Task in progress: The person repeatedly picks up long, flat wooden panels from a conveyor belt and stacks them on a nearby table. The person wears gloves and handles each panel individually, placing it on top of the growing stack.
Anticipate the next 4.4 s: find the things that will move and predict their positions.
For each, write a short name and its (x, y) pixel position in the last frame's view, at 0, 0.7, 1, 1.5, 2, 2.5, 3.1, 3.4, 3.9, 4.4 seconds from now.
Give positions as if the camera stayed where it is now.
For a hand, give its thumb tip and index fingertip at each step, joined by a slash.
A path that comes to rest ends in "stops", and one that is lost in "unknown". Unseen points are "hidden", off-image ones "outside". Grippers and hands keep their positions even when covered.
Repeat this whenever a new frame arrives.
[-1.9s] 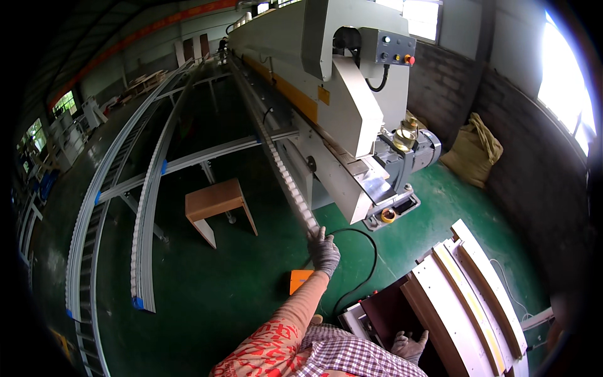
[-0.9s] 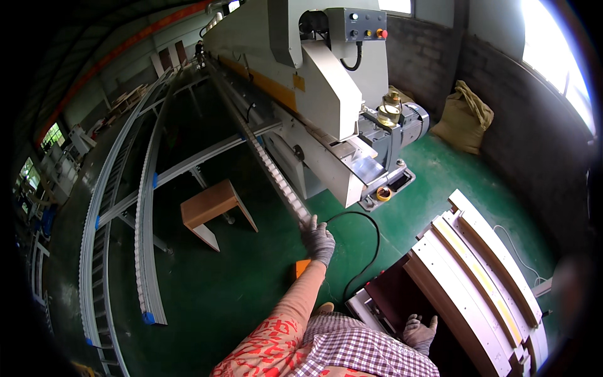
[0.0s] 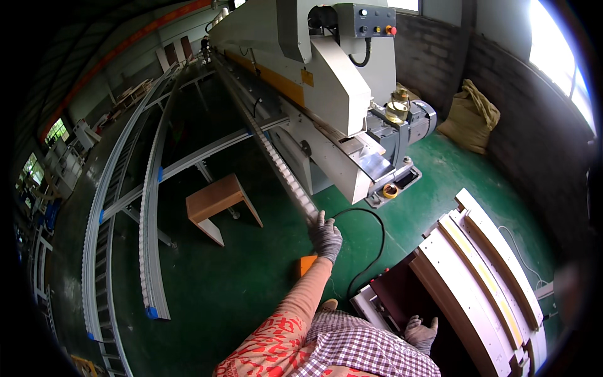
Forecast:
left hand: (333, 227)/(331, 222) (332, 227)/(329, 221) (327, 227)/(327, 222) (312, 210)/(310, 206) (329, 222)/(322, 215) (333, 216)/(323, 211) (334, 218)/(325, 212) (336, 215)/(327, 212) (330, 208)/(323, 207) (311, 211)/(305, 210)
right hand: (438, 317)/(425, 318) (436, 317)/(423, 319) (435, 319)/(424, 317) (424, 319)/(409, 313) (417, 330)/(429, 332) (400, 337)/(422, 334) (391, 328)/(413, 330) (396, 330)/(411, 331) (405, 334)/(413, 332) (400, 332)/(407, 331)

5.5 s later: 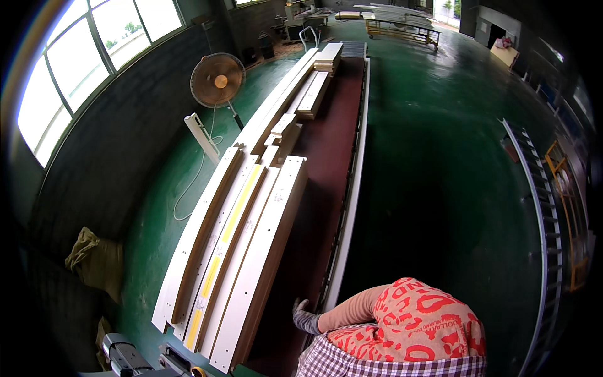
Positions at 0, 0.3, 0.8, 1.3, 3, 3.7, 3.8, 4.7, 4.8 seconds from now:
right hand: (307, 313)/(300, 303) (308, 309)/(302, 301) (312, 305)/(306, 299) (310, 337)/(306, 322) (300, 325)/(297, 320) (296, 322)/(293, 316) (296, 322)/(293, 316) unknown

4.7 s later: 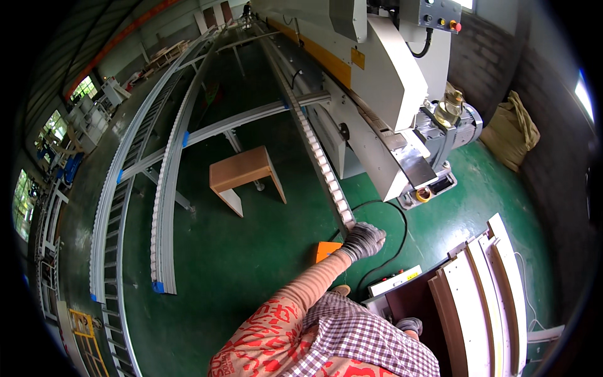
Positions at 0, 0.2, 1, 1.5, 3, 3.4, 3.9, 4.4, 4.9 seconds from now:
left hand: (383, 238)/(378, 237) (383, 238)/(378, 236) (383, 238)/(378, 236) (383, 239)/(380, 235) (382, 236)/(380, 232) (379, 234)/(380, 228) (364, 224)/(369, 211) (362, 219)/(367, 205) (369, 225)/(374, 208)

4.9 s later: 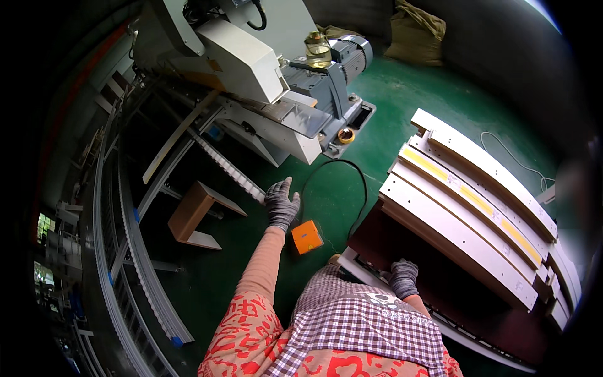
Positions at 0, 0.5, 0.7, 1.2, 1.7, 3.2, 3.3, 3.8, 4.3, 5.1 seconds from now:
long white wooden panel: (179, 133) (179, 133) (179, 133) (216, 149) (253, 158) (480, 249) (480, 242) (471, 232) stops
left hand: (296, 193)/(290, 177) (289, 191)/(270, 170) (236, 178)/(211, 162) (203, 182)/(194, 159) (210, 229)/(201, 207) (416, 227)/(439, 200) (418, 224)/(440, 199) (429, 229)/(450, 206) (433, 229)/(456, 203) (224, 203)/(210, 199)
right hand: (382, 275)/(396, 272) (389, 275)/(403, 270) (391, 276)/(405, 272) (390, 277)/(401, 273) (376, 267)/(386, 268) (487, 263)/(477, 271) (487, 262)/(477, 270) (493, 266)/(486, 274) (448, 258)/(446, 260) (343, 250)/(345, 248)

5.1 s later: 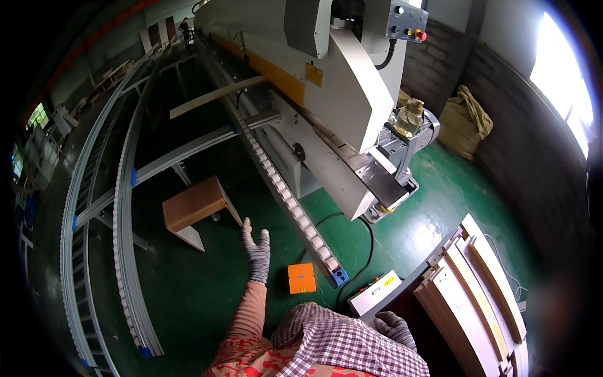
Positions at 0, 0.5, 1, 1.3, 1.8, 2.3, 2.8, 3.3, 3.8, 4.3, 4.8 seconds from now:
long white wooden panel: (217, 94) (217, 94) (217, 94) (217, 94) (252, 152) (301, 225) (433, 282) (426, 347) (427, 363) stops
left hand: (265, 231)/(250, 219) (210, 199)/(203, 202) (187, 188)/(195, 192) (177, 184)/(183, 193) (175, 190)/(178, 190) (206, 302)/(207, 292) (255, 278)/(255, 261) (401, 299)/(400, 285) (386, 321)/(389, 310) (369, 329)/(372, 317) (351, 313)/(357, 298)
right hand: (378, 322)/(377, 319) (374, 318)/(373, 315) (379, 312)/(378, 309) (377, 311)/(376, 309) (382, 307)/(380, 304) (360, 223)/(347, 223) (436, 279)/(422, 263) (432, 369)/(428, 365) (425, 366)/(433, 374) (398, 329)/(412, 322) (400, 320)/(404, 320)

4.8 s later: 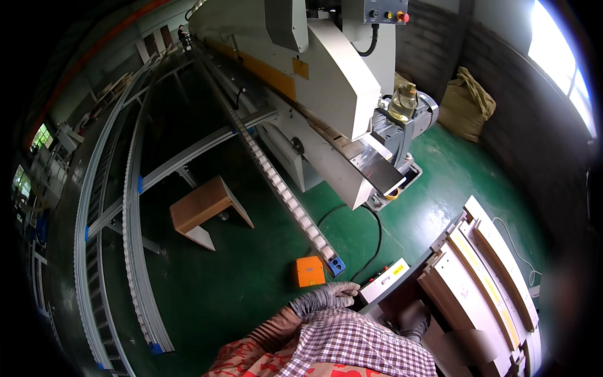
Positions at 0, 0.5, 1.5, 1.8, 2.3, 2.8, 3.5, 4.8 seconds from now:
bundle of white wooden panels: hidden hidden (474, 326) (471, 330) (485, 360) outside hidden hidden
left hand: (353, 302)/(359, 287) (360, 299)/(367, 286) (406, 267)/(421, 253) (401, 273)/(423, 251) (457, 297)/(455, 305) (484, 361)/(485, 354) outside unknown
right hand: (407, 309)/(410, 310) (397, 304)/(409, 296) (488, 334)/(499, 336) (487, 337)/(494, 336) (495, 371)/outside unknown

